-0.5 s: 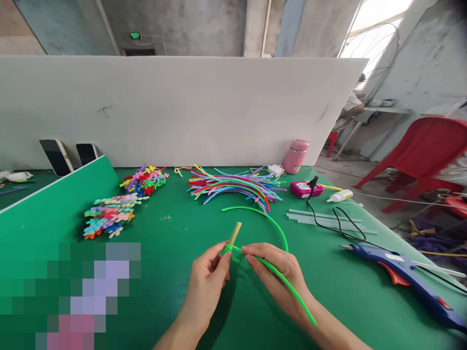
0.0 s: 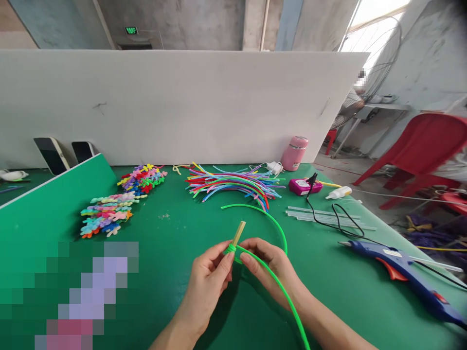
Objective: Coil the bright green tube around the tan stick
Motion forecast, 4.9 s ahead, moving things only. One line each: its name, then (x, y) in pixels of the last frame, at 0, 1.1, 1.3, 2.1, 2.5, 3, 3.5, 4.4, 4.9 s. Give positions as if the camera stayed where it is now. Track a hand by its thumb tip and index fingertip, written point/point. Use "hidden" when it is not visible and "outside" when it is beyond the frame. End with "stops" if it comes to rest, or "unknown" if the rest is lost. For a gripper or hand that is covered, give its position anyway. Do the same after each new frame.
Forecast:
bright green tube: (241, 249) (243, 251) (245, 250) (248, 250) (247, 249) (239, 250) (236, 253) (239, 255) (262, 299)
tan stick: (233, 245) (236, 247) (237, 245) (234, 260) (239, 248) (236, 246) (236, 248) (254, 278) (269, 302)
left hand: (236, 251)/(236, 241) (238, 258)/(240, 244) (237, 252)/(238, 241) (239, 255)/(243, 244) (239, 256)/(242, 244) (236, 252)/(237, 245) (234, 257)/(236, 247) (239, 274)/(250, 277) (255, 307)/(262, 331)
right hand: (241, 255)/(238, 253) (239, 256)/(243, 277) (238, 256)/(242, 274) (243, 262)/(248, 274) (246, 263)/(250, 274) (243, 253)/(236, 252) (242, 255)/(241, 264) (244, 264)/(238, 268) (248, 265)/(253, 266)

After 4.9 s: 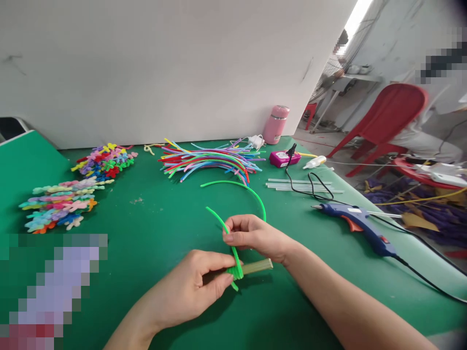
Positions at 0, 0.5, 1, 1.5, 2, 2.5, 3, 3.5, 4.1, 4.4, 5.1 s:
bright green tube: (238, 268) (233, 237) (204, 219) (200, 216) (204, 221) (213, 225) (213, 226) (213, 226) (215, 229) stops
tan stick: (244, 269) (240, 233) (200, 235) (201, 213) (205, 216) (216, 220) (216, 221) (216, 221) (219, 223) stops
left hand: (231, 277)/(238, 296) (228, 245)/(234, 226) (202, 221)/(208, 213) (201, 219)/(203, 211) (206, 223)/(209, 215) (213, 229)/(217, 218) (214, 231)/(221, 219) (213, 232)/(220, 221) (218, 234)/(226, 224) (218, 235)/(225, 224) (216, 236)/(218, 231)
right hand: (223, 239)/(229, 239) (237, 216)/(238, 220) (237, 211)/(233, 207) (224, 221)/(217, 215) (221, 231)/(210, 226) (221, 226)/(218, 232) (221, 226)/(220, 236) (220, 227)/(219, 234) (218, 224)/(225, 244) stops

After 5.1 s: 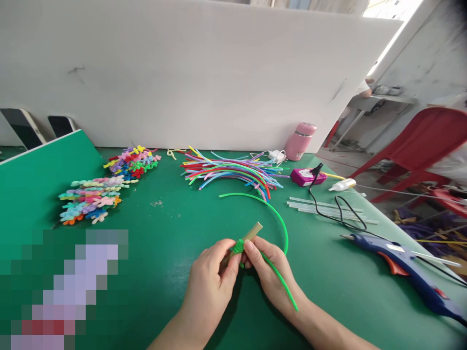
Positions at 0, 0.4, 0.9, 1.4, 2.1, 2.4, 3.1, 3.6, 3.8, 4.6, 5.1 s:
bright green tube: (239, 246) (240, 246) (241, 246) (240, 246) (228, 237) (230, 244) (253, 288) (253, 269) (247, 256) (233, 239) (237, 248)
tan stick: (244, 240) (245, 240) (245, 240) (233, 253) (230, 232) (235, 239) (239, 287) (241, 273) (241, 262) (236, 233) (241, 239)
left hand: (238, 253)/(240, 248) (237, 254)/(241, 259) (237, 256)/(242, 262) (237, 253)/(240, 252) (228, 244)/(229, 231) (229, 251)/(235, 239) (241, 291)/(257, 311) (247, 277)/(260, 264) (243, 264)/(249, 238) (235, 246)/(234, 232) (232, 255)/(239, 238)
right hand: (245, 241)/(246, 265) (246, 240)/(245, 262) (248, 239)/(246, 261) (247, 239)/(246, 262) (252, 242)/(247, 235) (246, 253)/(238, 251) (247, 242)/(255, 257) (250, 231)/(257, 247) (257, 230)/(259, 236) (246, 240)/(238, 236) (244, 237)/(245, 252)

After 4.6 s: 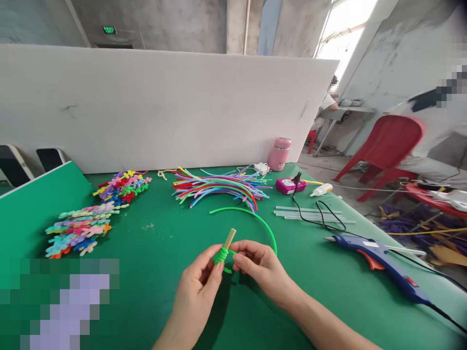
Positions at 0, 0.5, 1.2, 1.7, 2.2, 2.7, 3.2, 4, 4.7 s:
bright green tube: (223, 255) (227, 263) (227, 262) (230, 264) (233, 263) (230, 260) (227, 261) (228, 268) (224, 262)
tan stick: (225, 248) (231, 253) (231, 254) (235, 253) (225, 280) (235, 250) (234, 252) (233, 262) (227, 255)
left hand: (224, 262)/(224, 247) (223, 271)/(229, 253) (225, 271)/(231, 252) (233, 268)/(232, 256) (232, 263)/(239, 279) (232, 266)/(238, 268) (226, 267)/(230, 279) (228, 274)/(230, 270) (224, 264)/(228, 259)
right hand: (233, 254)/(227, 250) (231, 252)/(235, 267) (232, 254)/(237, 272) (233, 254)/(239, 271) (233, 252)/(241, 270) (235, 252)/(230, 253) (231, 255)/(230, 262) (227, 267)/(229, 279) (230, 261)/(228, 271)

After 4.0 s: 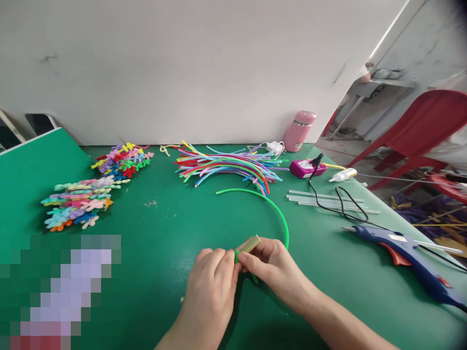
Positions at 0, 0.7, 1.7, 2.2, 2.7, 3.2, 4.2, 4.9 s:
bright green tube: (237, 256) (231, 248) (234, 249) (232, 246) (235, 257) (240, 260) (244, 260) (249, 248)
tan stick: (243, 249) (235, 240) (235, 246) (235, 237) (244, 248) (245, 255) (250, 255) (236, 258)
left hand: (237, 263)/(238, 256) (232, 250)/(237, 244) (238, 250)/(242, 255) (232, 251)/(237, 242) (236, 259)/(247, 250) (235, 265)/(250, 258) (233, 268)/(255, 250) (239, 260)/(236, 271)
right hand: (238, 256)/(238, 266) (239, 248)/(236, 256) (242, 257)/(240, 263) (245, 250)/(239, 233) (238, 254)/(233, 255) (238, 269)/(233, 274) (234, 267)/(234, 269) (241, 253)/(245, 258)

